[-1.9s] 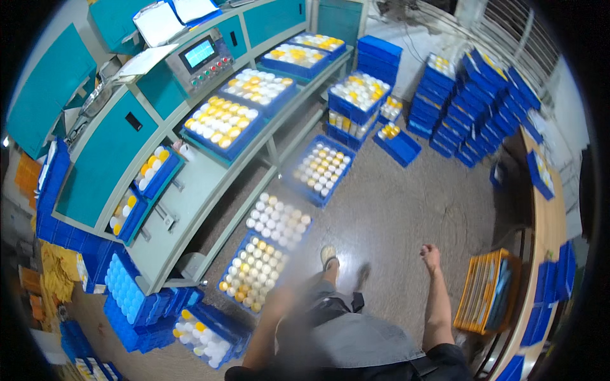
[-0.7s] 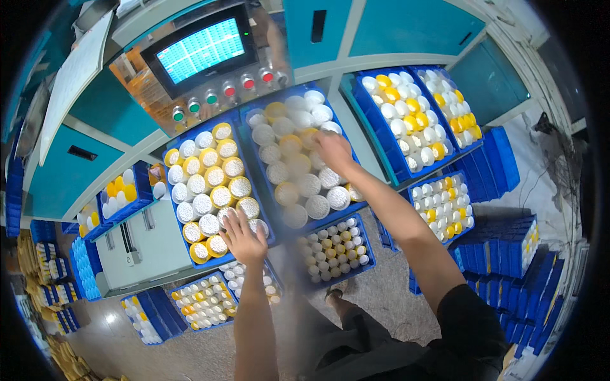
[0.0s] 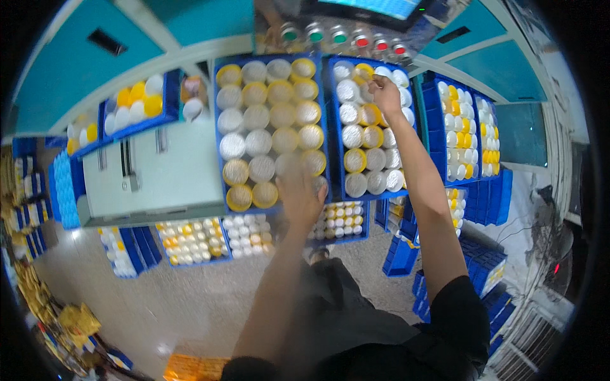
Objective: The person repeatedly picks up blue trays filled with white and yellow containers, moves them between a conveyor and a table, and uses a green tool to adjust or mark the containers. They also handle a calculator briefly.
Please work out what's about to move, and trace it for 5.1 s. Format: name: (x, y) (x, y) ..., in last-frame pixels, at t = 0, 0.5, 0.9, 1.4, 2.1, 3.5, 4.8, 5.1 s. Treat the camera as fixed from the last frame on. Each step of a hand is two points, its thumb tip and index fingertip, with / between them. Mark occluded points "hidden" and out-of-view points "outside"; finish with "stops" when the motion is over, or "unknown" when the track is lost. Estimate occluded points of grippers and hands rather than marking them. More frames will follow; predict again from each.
bunch of yellow and white cups: (281, 105) (281, 105) (281, 105) (281, 105) (291, 98) (366, 237) (309, 201) (307, 200)
pair of yellow and white cups: hidden hidden hidden (292, 147) (292, 147) (296, 292) (315, 231) (310, 227)
left hand: (323, 188)/(302, 163) (271, 208)/(254, 194) (251, 164)/(253, 135) (258, 143)/(262, 119) (257, 138)/(261, 115) (298, 301)/(299, 299) (318, 242)/(317, 240) (312, 238)/(311, 234)
right hand: (370, 82)/(373, 79) (312, 208)/(307, 196) (301, 159)/(296, 134) (297, 144)/(290, 120) (298, 135)/(294, 117) (391, 240)/(389, 234) (314, 210)/(312, 206) (321, 225)/(320, 222)

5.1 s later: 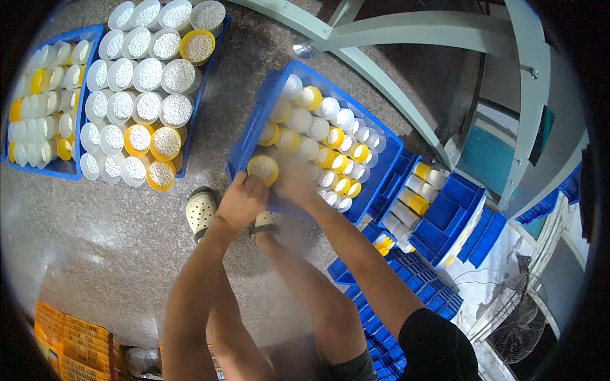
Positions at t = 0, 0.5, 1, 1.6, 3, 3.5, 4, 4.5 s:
pair of yellow cups: hidden hidden hidden hidden outside (264, 172) (262, 175) (258, 181)
right hand: (278, 176)/(278, 169) (271, 177)/(275, 170) (279, 178)/(280, 168) (472, 319)/(478, 309) (542, 327)/(550, 319) (304, 134)/(303, 125) (295, 142)/(294, 138) (532, 293)/(536, 283)

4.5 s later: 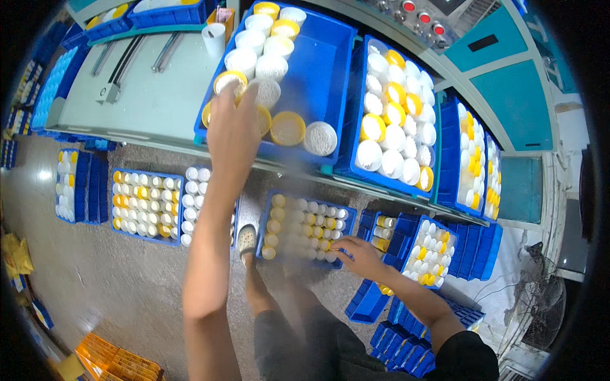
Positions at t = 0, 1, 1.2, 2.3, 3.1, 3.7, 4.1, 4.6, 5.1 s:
bunch of white cups with a yellow cup: (250, 79) (258, 54) (275, 247) (284, 247) stops
bunch of white cups with a yellow cup: (268, 35) (303, 20) (375, 131) (294, 219) (287, 222) (287, 222) (287, 222) (287, 222) hidden
pair of yellow and white cups: (279, 14) (279, 14) (279, 14) (279, 14) (279, 14) (286, 28) (351, 223) (313, 206) (309, 215)
left hand: (251, 107)/(255, 88) (270, 87)/(280, 73) (276, 285)/(286, 260) (291, 253)/(289, 249) (272, 299)/(264, 295) (274, 298)/(254, 290) (289, 303)/(262, 296) (291, 312)/(269, 306) (285, 312)/(263, 304)
right hand: (334, 253)/(332, 249) (325, 30)/(312, 21) (411, 141)/(395, 133) (298, 225)/(292, 222) (334, 129)/(329, 118) (293, 25)/(303, 18) (377, 226)/(376, 218) (316, 210)/(316, 210) (299, 219)/(299, 216)

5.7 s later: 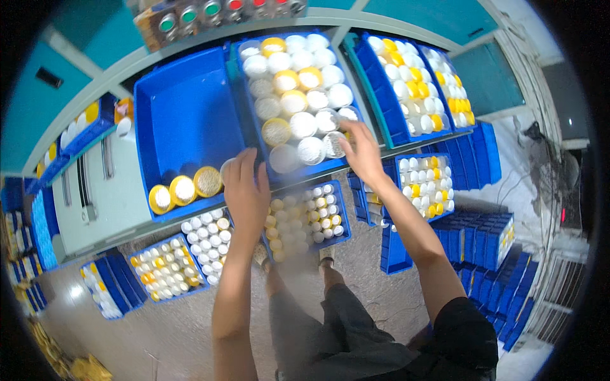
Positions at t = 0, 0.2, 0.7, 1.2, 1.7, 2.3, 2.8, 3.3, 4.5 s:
large bunch of white and yellow cups: (300, 102) (300, 102) (299, 105) (304, 104) (417, 151) (338, 225) (323, 225) (320, 227) hidden
left hand: (259, 166)/(253, 152) (286, 109)/(286, 88) (289, 112)/(285, 95) (289, 113)/(288, 90) (389, 172)/(413, 130) (332, 239)/(336, 224) (315, 235)/(316, 220) (315, 240)/(311, 224) (277, 93)/(274, 80)
right hand: (343, 141)/(344, 125) (332, 109)/(324, 86) (322, 106)/(312, 89) (324, 104)/(314, 88) (440, 168)/(445, 137) (350, 239)/(348, 226) (331, 231)/(328, 220) (330, 230)/(328, 218) (364, 162)/(362, 152)

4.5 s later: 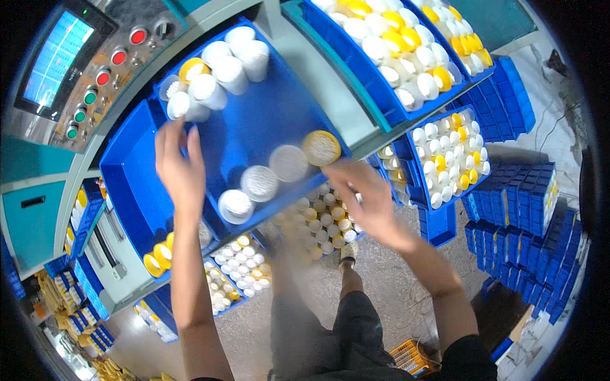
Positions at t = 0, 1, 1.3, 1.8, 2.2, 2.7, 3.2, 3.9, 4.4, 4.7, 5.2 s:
single yellow cup: (193, 70) (232, 248) (335, 247) (324, 195) (320, 193) (323, 191) hidden hidden hidden hidden hidden
bunch of white cups: (191, 97) (237, 289) (322, 258) (317, 204) (310, 202) (309, 202) hidden hidden hidden hidden hidden
bunch of four white cups: (236, 57) (396, 168) (389, 228) (347, 186) (342, 186) (348, 185) hidden hidden hidden hidden hidden
pair of yellow cups: (158, 259) (158, 259) (158, 259) (158, 259) (158, 259) (158, 259) (158, 259) (164, 256) (138, 213) (212, 148) (236, 167)
pair of yellow and white cups: (188, 237) (188, 237) (188, 237) (188, 237) (188, 237) (188, 237) (188, 237) (194, 234) (179, 157) (289, 126) (294, 128)
left hand: (198, 137)/(189, 123) (198, 288)/(204, 270) (321, 262)/(320, 256) (320, 206)/(320, 201) (321, 208)/(319, 197) (326, 210)/(322, 201) (295, 274)/(293, 267) (171, 249)/(171, 255) (141, 209)/(144, 214) (213, 149)/(216, 154) (258, 174)/(251, 168)
right hand: (335, 182)/(328, 170) (425, 177)/(409, 161) (393, 236)/(390, 233) (347, 192)/(343, 187) (339, 195)/(339, 192) (343, 203)/(343, 192) outside (202, 241)/(202, 238) (216, 160)/(200, 157) (309, 132)/(301, 129) (311, 148)/(303, 141)

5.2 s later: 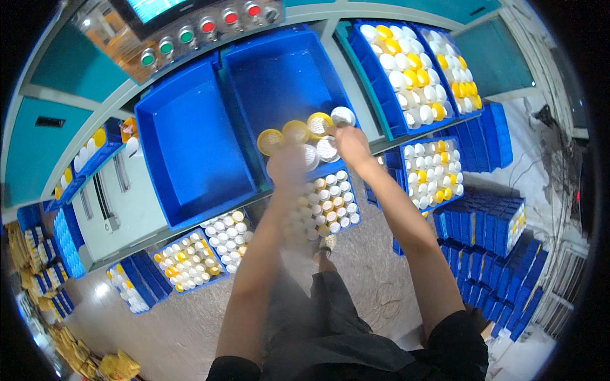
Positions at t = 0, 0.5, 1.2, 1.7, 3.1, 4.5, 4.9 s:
blue plastic tray: (193, 143) (193, 143) (193, 143) (193, 143) (239, 287) (229, 246) (229, 246)
pair of yellow cups: (283, 137) (255, 110) (175, 90) (201, 258) (201, 258) (201, 258) hidden
pair of yellow and white cups: (331, 121) (334, 104) (214, 73) (221, 242) (221, 242) (221, 242) hidden
pair of white cups: (295, 161) (266, 143) (181, 111) (209, 271) (209, 271) (209, 271) hidden
pair of white and yellow cups: (335, 147) (331, 137) (221, 101) (229, 257) (229, 257) (229, 257) hidden
left hand: (296, 148)/(291, 142) (246, 130)/(247, 119) (166, 101)/(166, 101) (208, 225)/(218, 221) (255, 323)/(256, 315) outside outside
right hand: (336, 139)/(330, 132) (330, 125)/(323, 114) (203, 92)/(201, 87) (279, 178)/(276, 170) (259, 259)/(262, 257) (346, 119)/(342, 102) (280, 318)/(269, 311)

